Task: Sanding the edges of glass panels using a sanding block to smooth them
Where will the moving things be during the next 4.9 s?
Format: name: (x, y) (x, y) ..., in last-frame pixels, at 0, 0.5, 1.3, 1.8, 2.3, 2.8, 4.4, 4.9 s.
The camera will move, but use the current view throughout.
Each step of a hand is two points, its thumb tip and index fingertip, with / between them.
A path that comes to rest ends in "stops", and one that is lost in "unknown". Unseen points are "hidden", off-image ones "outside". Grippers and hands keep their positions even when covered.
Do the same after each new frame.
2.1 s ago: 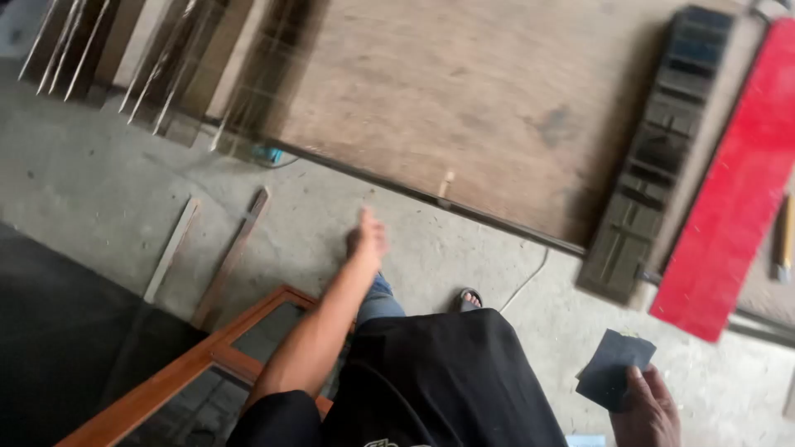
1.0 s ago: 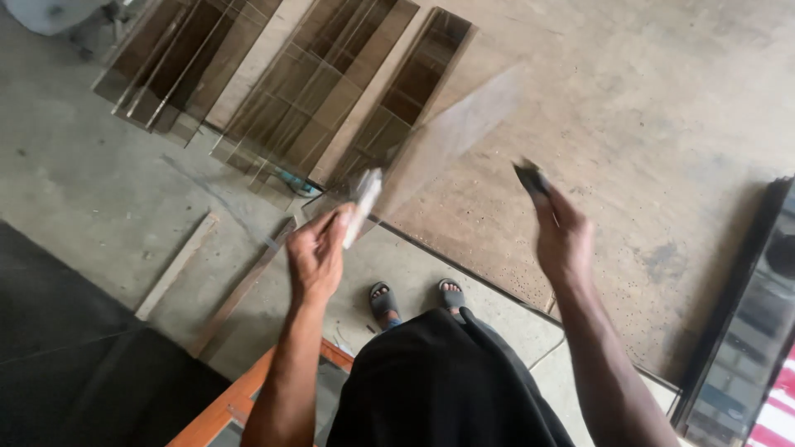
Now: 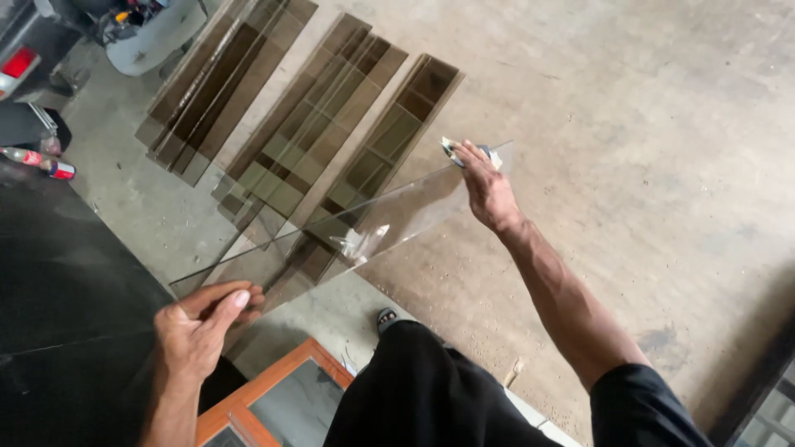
dark sandpaper sanding block: (470, 154) (265, 234) (357, 212) (179, 296) (376, 233) (526, 194) (525, 264) (476, 157)
long tinted glass panel: (354, 236) (340, 233) (256, 256) (253, 273) (305, 265) (363, 261) hidden (327, 194)
left hand: (245, 294)/(249, 285) (254, 288)/(257, 279) (229, 278)/(238, 272) (236, 288)/(240, 280) (238, 291)/(244, 286) (239, 305)/(241, 290) unknown
right hand: (465, 172)/(454, 150) (270, 262)/(249, 232) (353, 222)/(348, 206) (184, 316)/(174, 293) (389, 247)/(369, 231) (517, 199)/(502, 185) (542, 264)/(539, 260) (473, 166)/(470, 149)

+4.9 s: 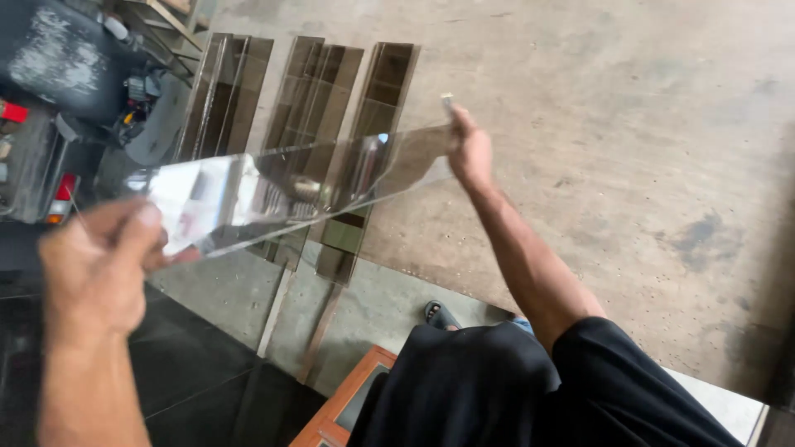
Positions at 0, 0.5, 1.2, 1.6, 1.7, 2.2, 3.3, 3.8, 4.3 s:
dark sandpaper sanding block: (452, 112) (423, 133) (242, 247) (220, 269) (199, 293) (242, 285) (481, 152) (487, 140) (460, 155)
long tinted glass panel: (311, 184) (319, 220) (316, 240) (305, 250) (301, 252) (276, 279) (315, 262) (336, 254) (318, 257)
left hand: (152, 211)/(153, 203) (186, 292)/(197, 286) (213, 309)/(220, 306) (219, 310)/(228, 301) (224, 309)/(231, 299) (223, 322)/(229, 313) (214, 332)/(214, 315) (217, 341)/(221, 325) (208, 343)/(220, 317)
right hand: (451, 120)/(444, 106) (433, 129)/(418, 121) (241, 283)/(217, 259) (233, 289)/(204, 272) (222, 301)/(194, 288) (239, 302)/(222, 292) (484, 167)/(473, 149) (491, 152)/(474, 141) (465, 167)/(446, 157)

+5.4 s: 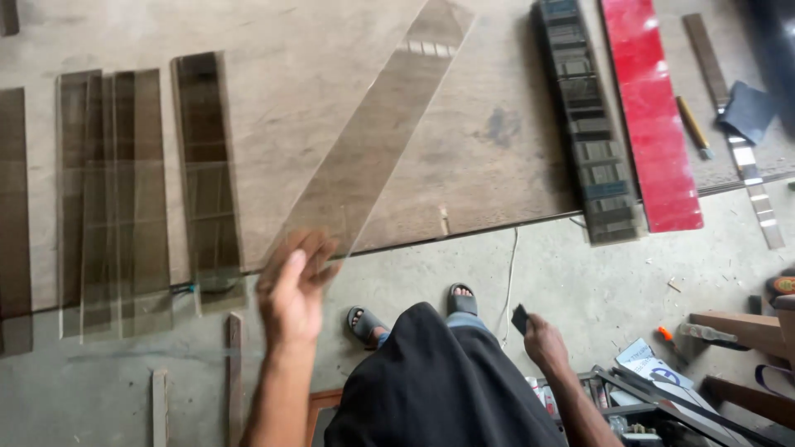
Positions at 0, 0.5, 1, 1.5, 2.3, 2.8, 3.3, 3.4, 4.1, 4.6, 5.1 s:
dark sandpaper sanding block: (522, 319) (611, 342) (623, 344) (621, 365) (615, 368) (622, 373) (623, 372) (623, 376) (618, 333) (556, 193) (264, 164)
long tinted glass panel: (370, 143) (552, 76) (579, 121) (579, 136) (578, 140) (575, 144) (579, 147) (581, 146) (531, 125) (406, 150) (360, 171)
left hand: (301, 255)/(303, 233) (529, 148)/(524, 132) (575, 207)/(599, 209) (615, 204)/(564, 197) (578, 189)/(563, 190) (559, 185)/(569, 196) (571, 182)/(570, 202) (585, 197)/(571, 214) (526, 201)/(515, 187) (317, 224)/(323, 211) (263, 241)/(272, 231)
right hand: (531, 322)/(526, 321) (618, 344)/(607, 340) (630, 344)/(617, 341) (629, 365)/(616, 363) (623, 365)/(613, 361) (631, 371)/(621, 366) (633, 369)/(620, 369) (635, 368)/(622, 368) (622, 327)/(610, 324) (564, 209)/(559, 192) (313, 193)/(271, 176)

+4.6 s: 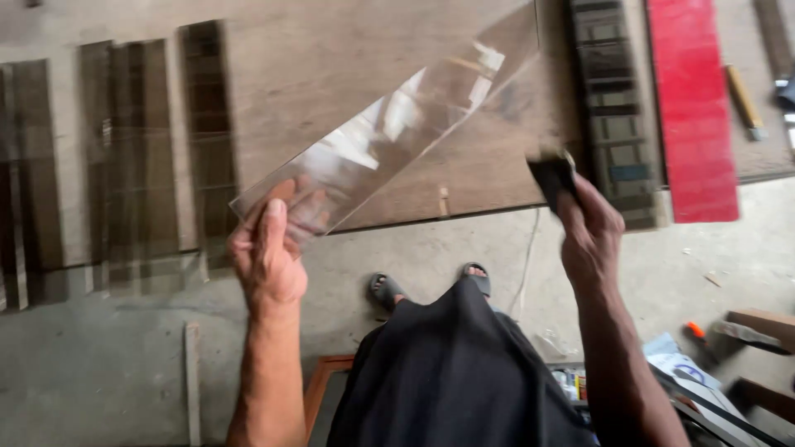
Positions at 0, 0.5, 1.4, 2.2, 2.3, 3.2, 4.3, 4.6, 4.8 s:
dark sandpaper sanding block: (553, 180) (205, 145) (542, 97) (542, 97) (542, 97) (542, 97) (542, 97) (502, 109) (496, 109)
long tinted glass panel: (391, 128) (335, 151) (376, 107) (393, 112) (394, 106) (523, 80) (613, 87) stops
left hand: (291, 205)/(299, 191) (234, 219)/(246, 210) (234, 164)/(250, 154) (272, 168)/(281, 162) (266, 171)/(277, 165) (516, 236)/(503, 193) (401, 260)/(384, 246) (253, 274)/(257, 290) (227, 258)/(244, 265)
right hand: (566, 197)/(562, 177) (286, 173)/(240, 155) (432, 107)/(428, 65) (344, 155)/(332, 114) (336, 178)/(324, 118) (544, 19)/(508, 59) (572, 107)/(629, 74) (506, 134)/(521, 103) (526, 115)/(532, 118)

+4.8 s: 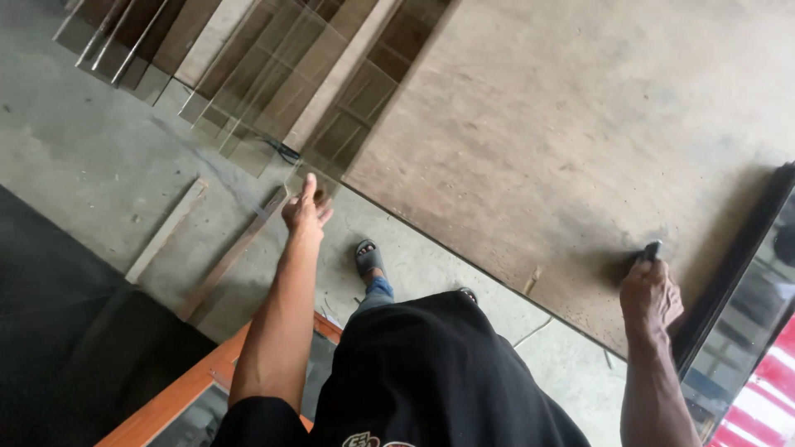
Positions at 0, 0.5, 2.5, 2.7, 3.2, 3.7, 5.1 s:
dark sandpaper sanding block: (651, 255) (467, 217) (531, 6) (528, 19) (341, 58) (251, 108) (569, 39)
long tinted glass panel: (375, 84) (358, 84) (466, 35) (472, 39) (420, 73) (377, 105) (469, 23)
left hand: (309, 178)/(314, 192) (288, 198)/(291, 211) (293, 122)/(298, 115) (289, 119)/(291, 111) (284, 140)/(288, 133) (288, 162)/(281, 147) (274, 123)/(282, 99)
right hand: (649, 265)/(648, 269) (502, 216)/(502, 215) (511, 29)/(492, 18) (510, 33)/(502, 16) (351, 93)/(329, 75) (311, 152)/(280, 129) (541, 77)/(529, 66)

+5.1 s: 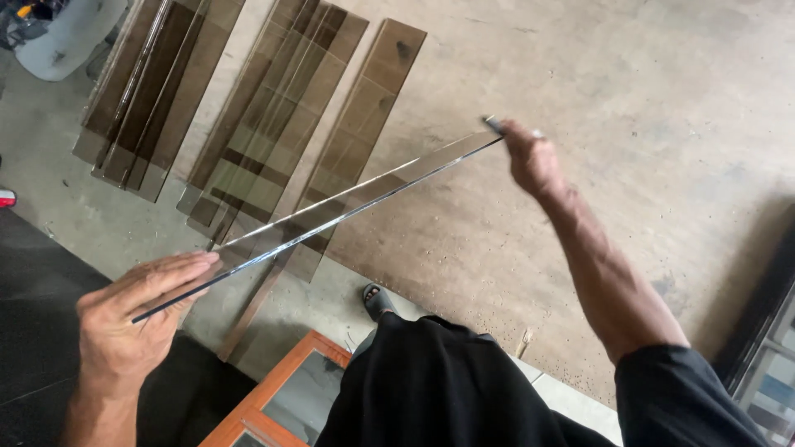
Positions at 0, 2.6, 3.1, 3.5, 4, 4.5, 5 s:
dark sandpaper sanding block: (507, 128) (518, 228) (366, 142) (417, 134) (264, 202) (226, 229) (107, 317)
long tinted glass panel: (342, 209) hidden (299, 223) (300, 229) (283, 239) (245, 255) (218, 278)
right hand: (504, 141)/(491, 129) (535, 228)/(530, 220) (379, 174)/(365, 146) (432, 138)/(413, 120) (271, 240)/(244, 218) (233, 255)/(214, 234) (139, 324)/(114, 307)

